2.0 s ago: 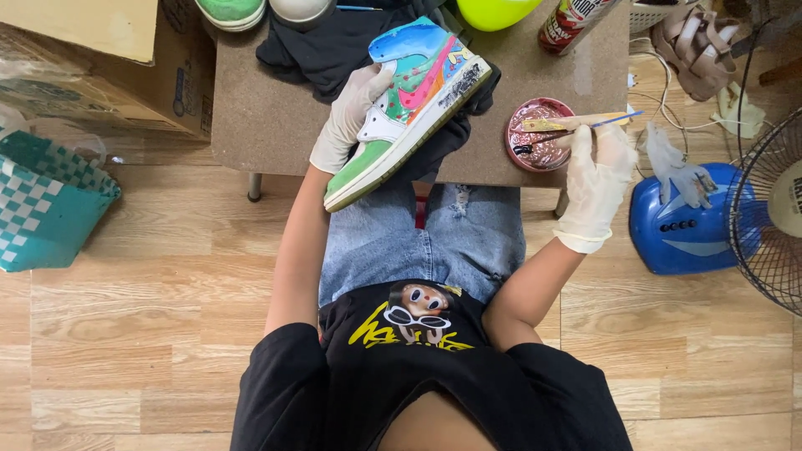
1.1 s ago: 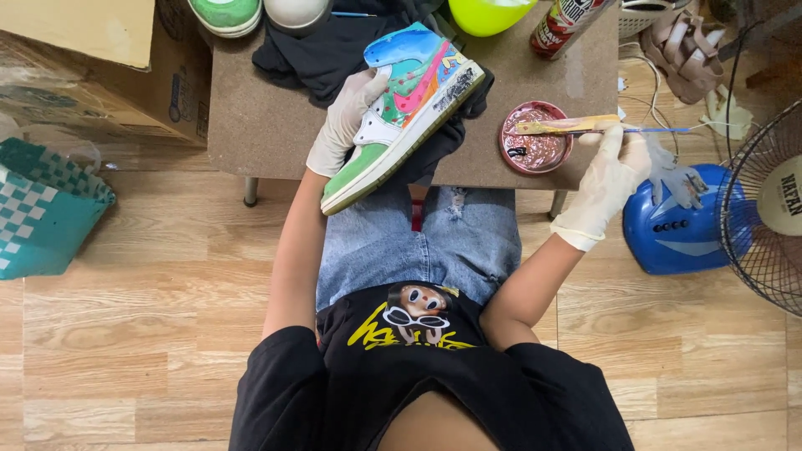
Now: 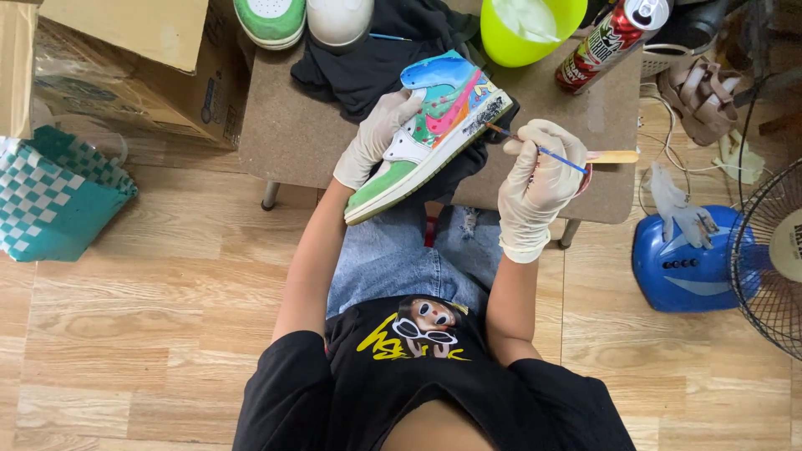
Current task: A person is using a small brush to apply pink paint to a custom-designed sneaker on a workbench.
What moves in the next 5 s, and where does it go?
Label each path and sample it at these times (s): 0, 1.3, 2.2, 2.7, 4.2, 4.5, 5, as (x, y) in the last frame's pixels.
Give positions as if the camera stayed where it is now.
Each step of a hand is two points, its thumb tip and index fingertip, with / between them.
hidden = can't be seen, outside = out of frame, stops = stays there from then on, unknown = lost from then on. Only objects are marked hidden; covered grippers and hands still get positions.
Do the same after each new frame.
thin blue-handled paintbrush: (535, 148) (532, 149) (530, 145) (533, 147) (638, 165) (629, 163) (616, 161)
left hand: (425, 124)/(421, 89) (429, 108)/(421, 84) (428, 98)/(421, 90) (427, 93)/(422, 94) (430, 89)/(425, 105) stops
right hand: (529, 139)/(519, 134) (522, 145)/(515, 135) (525, 135)/(511, 136) (529, 132)/(515, 138) (627, 155)/(622, 159) (616, 153)/(617, 159) (615, 156)/(618, 165)

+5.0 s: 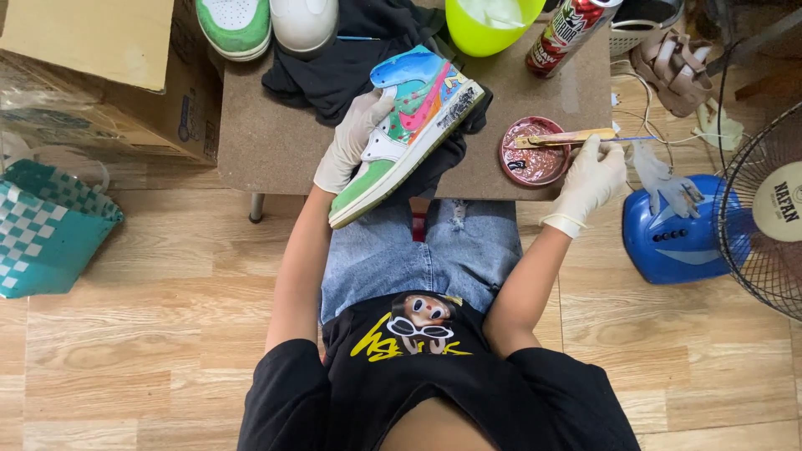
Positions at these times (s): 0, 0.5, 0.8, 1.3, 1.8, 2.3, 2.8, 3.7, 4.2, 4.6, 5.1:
red drink can: (570, 33) (570, 33) (570, 33) (575, 19) (573, 37) (566, 237) (587, 315) (651, 316) (718, 362) (739, 390) (661, 372)
left hand: (402, 93)/(398, 104) (399, 92)/(398, 101) (398, 94)/(401, 102) (392, 106)/(401, 90) (402, 125)/(405, 93) (403, 139)/(399, 98) (410, 136)/(403, 99) (403, 94)/(406, 108) stops
right hand: (594, 136)/(597, 145) (591, 135)/(595, 143) (624, 129)/(617, 137) (551, 34)/outside (543, 44)/outside (470, 251)/(524, 202) (482, 344)/(630, 355) (513, 342)/(667, 369) (525, 353)/(697, 428) (534, 358)/(731, 443) (514, 358)/(654, 354)

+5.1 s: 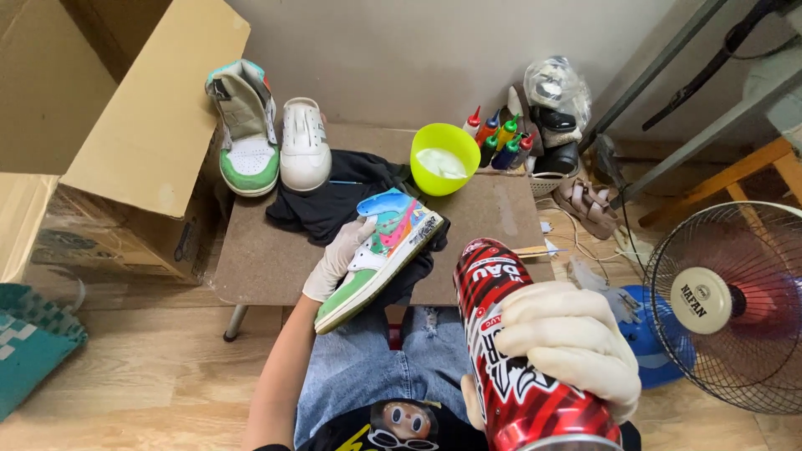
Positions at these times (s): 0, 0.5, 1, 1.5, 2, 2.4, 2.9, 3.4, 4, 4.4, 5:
thin blue-handled paintbrush: (536, 254) (536, 254) (536, 254) (536, 254) (536, 254) (536, 254) (536, 254) (521, 250) (519, 251) (516, 247) (502, 217)
red drink can: (524, 351) (528, 265) (516, 162) (506, 176) (500, 178) stops
left hand: (377, 221)/(378, 232) (382, 253)/(378, 227) (388, 252)/(385, 220) (387, 256)/(383, 224) (380, 251)/(380, 224) (377, 225)/(375, 231) (377, 228)/(379, 230) (377, 237)/(376, 239) (376, 234)/(378, 233) (383, 239)/(383, 237) (377, 232)/(381, 229)
right hand: (458, 387)/(535, 359) (484, 272)/(512, 240) (495, 158)/(542, 136) (489, 169)/(523, 155) (498, 190)/(529, 176) (603, 264)/(620, 276) (565, 245)/(565, 252) (560, 245)/(561, 249) (557, 244)/(559, 247) (561, 245)/(562, 247) (547, 220)/(550, 221)

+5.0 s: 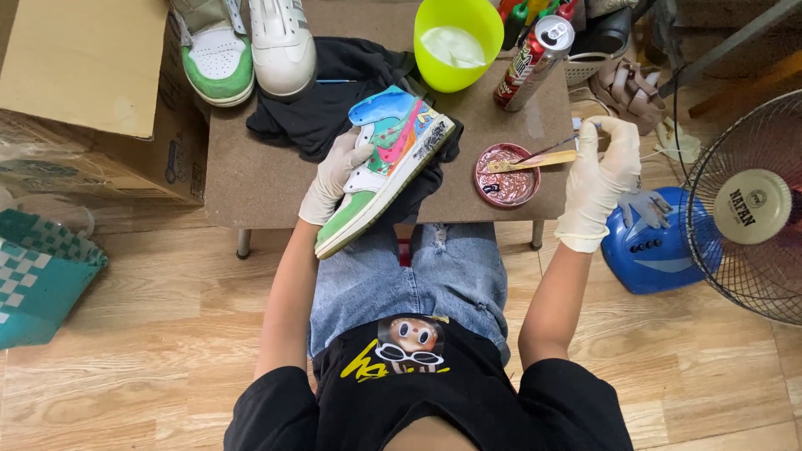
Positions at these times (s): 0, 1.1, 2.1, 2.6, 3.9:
thin blue-handled paintbrush: (561, 142) (458, 156) (473, 153) stops
left hand: (379, 143)/(383, 139) (378, 146)/(378, 143) (379, 146)/(376, 147) (373, 148)/(365, 150) (376, 145)/(369, 147)
right hand: (589, 117)/(592, 119) (508, 137)/(514, 138) (500, 141)/(495, 141) (488, 142)/(485, 141) (488, 141)/(483, 142)

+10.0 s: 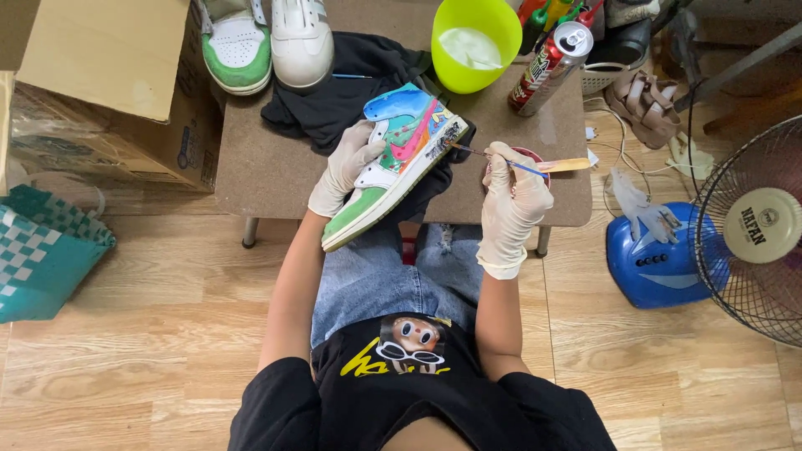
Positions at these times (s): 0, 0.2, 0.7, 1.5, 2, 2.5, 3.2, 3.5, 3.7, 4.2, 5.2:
right hand: (496, 152)/(498, 147) (500, 149)/(499, 144) (491, 148)/(488, 143) (496, 148)/(492, 144) (493, 150)/(489, 144) (489, 150)/(484, 145) (491, 152)/(487, 147) (488, 152)/(486, 145) (488, 152)/(486, 148) (484, 152)/(481, 149) (491, 152)/(493, 144)

